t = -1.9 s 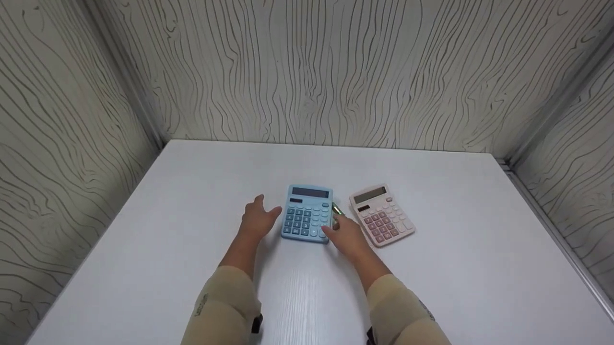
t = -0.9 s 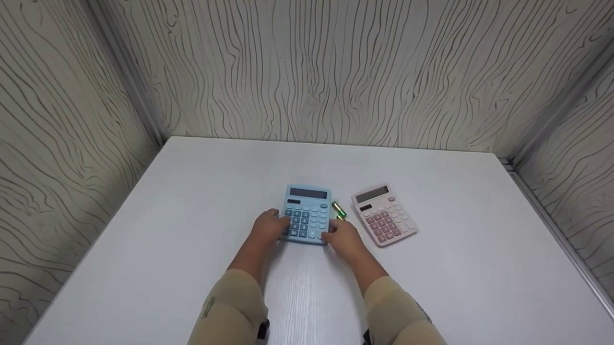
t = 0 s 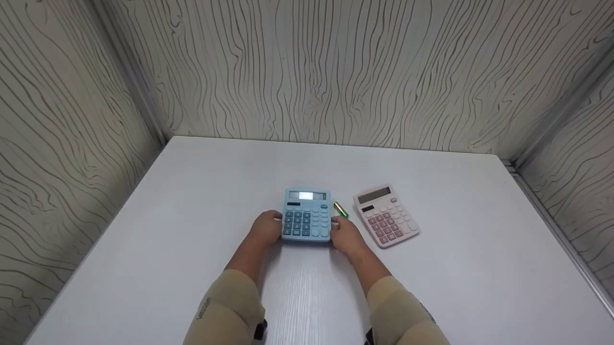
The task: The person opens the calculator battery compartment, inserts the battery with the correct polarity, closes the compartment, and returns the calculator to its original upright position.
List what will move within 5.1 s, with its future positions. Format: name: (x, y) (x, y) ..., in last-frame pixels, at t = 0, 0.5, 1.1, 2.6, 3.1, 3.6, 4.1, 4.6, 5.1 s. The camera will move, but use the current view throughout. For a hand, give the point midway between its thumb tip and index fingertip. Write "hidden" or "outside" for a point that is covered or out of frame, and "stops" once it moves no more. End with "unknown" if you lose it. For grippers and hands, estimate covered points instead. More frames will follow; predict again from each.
blue calculator: (307, 215) (313, 206) (320, 193) (316, 188) (321, 188) (325, 192) (330, 194) (335, 196) (341, 204)
blue battery cover: hidden hidden hidden hidden hidden hidden (340, 177) (344, 180) (349, 187)
left hand: (288, 227) (294, 221) (302, 209) (326, 207) (328, 204) (328, 199) (333, 198) (333, 195) (335, 203)
right hand: (339, 231) (345, 221) (353, 209) (334, 208) (346, 199) (348, 203) (351, 201) (357, 202) (365, 203)

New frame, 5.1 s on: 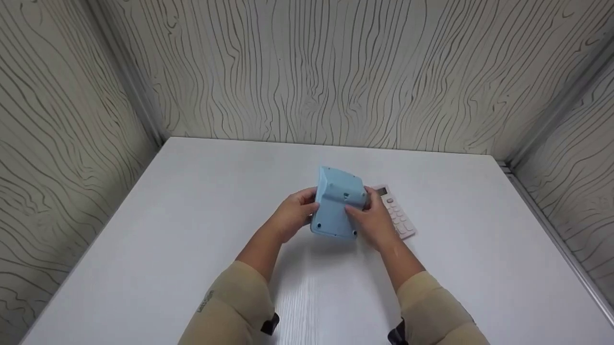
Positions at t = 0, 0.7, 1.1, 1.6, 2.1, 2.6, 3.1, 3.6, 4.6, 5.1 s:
blue calculator: (338, 204) (326, 227) (321, 240) (321, 254) (321, 259) stops
blue battery cover: (345, 188) (329, 209) (323, 220) (322, 235) (321, 240) (320, 240) (319, 240) (318, 240) stops
left hand: (331, 204) (315, 222) (309, 235) (307, 252) stops
right hand: (361, 203) (355, 224) (349, 236) (348, 248) (346, 252) (345, 252) (345, 251) (331, 242) (324, 249) (323, 249)

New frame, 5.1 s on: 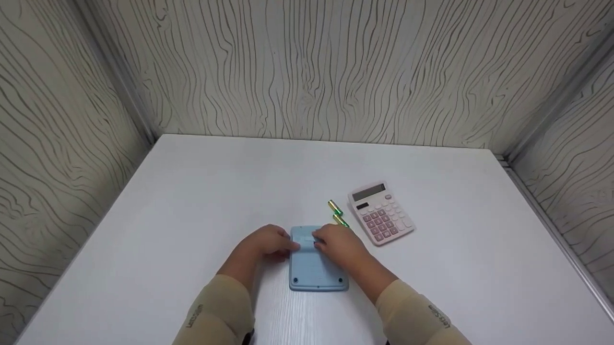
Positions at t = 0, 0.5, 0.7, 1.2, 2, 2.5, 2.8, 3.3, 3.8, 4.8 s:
blue battery cover: (312, 238) (313, 233) (312, 231) (314, 230) (350, 229) (353, 238) (353, 241) (352, 246) stops
right hand: (321, 248) (322, 244) (323, 243) (326, 240) (359, 239) (364, 250) (363, 252) (361, 259) (357, 241) (343, 226)

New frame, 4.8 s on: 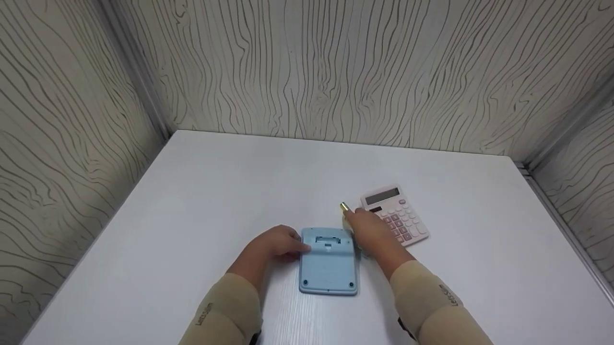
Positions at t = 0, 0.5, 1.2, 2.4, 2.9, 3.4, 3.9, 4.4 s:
green and gold battery: (349, 225) (347, 225) (349, 225) (351, 221) (344, 219) (340, 223) (337, 226) (334, 227)
right hand: (355, 229) (354, 235) (355, 238) (358, 231) (350, 229) (345, 234) (342, 234) (338, 230)

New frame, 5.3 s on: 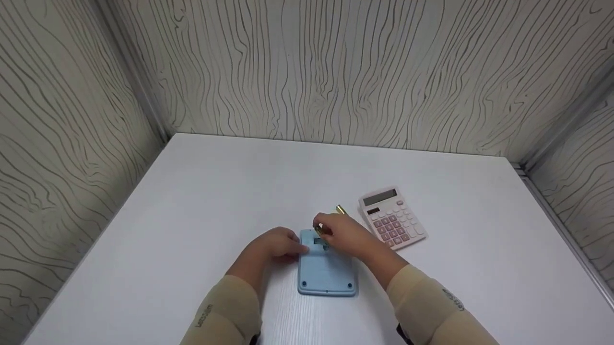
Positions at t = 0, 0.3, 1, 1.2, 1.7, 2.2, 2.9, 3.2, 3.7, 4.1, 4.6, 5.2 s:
right hand: (325, 241) (325, 243) (322, 248) (323, 250) (325, 252) (326, 252) (327, 252) (333, 248) (357, 242) (368, 255) (365, 266) (370, 262)

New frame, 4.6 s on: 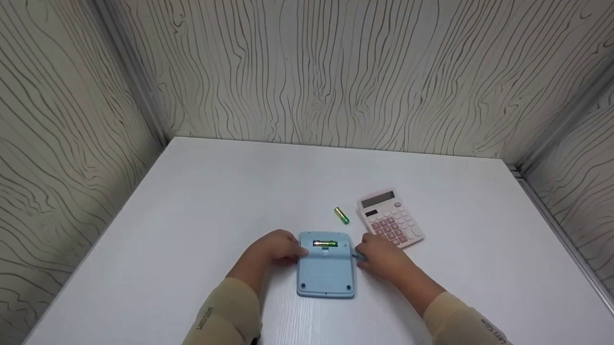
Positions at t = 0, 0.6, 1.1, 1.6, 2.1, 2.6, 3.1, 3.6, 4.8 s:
blue battery cover: (359, 256) (359, 251) (362, 241) (351, 232) (329, 237) (321, 239) (319, 242) (318, 244) (325, 244)
right hand: (364, 268) (369, 263) (371, 251) (361, 243) (340, 247) (332, 251) (331, 254) (331, 257) (348, 254)

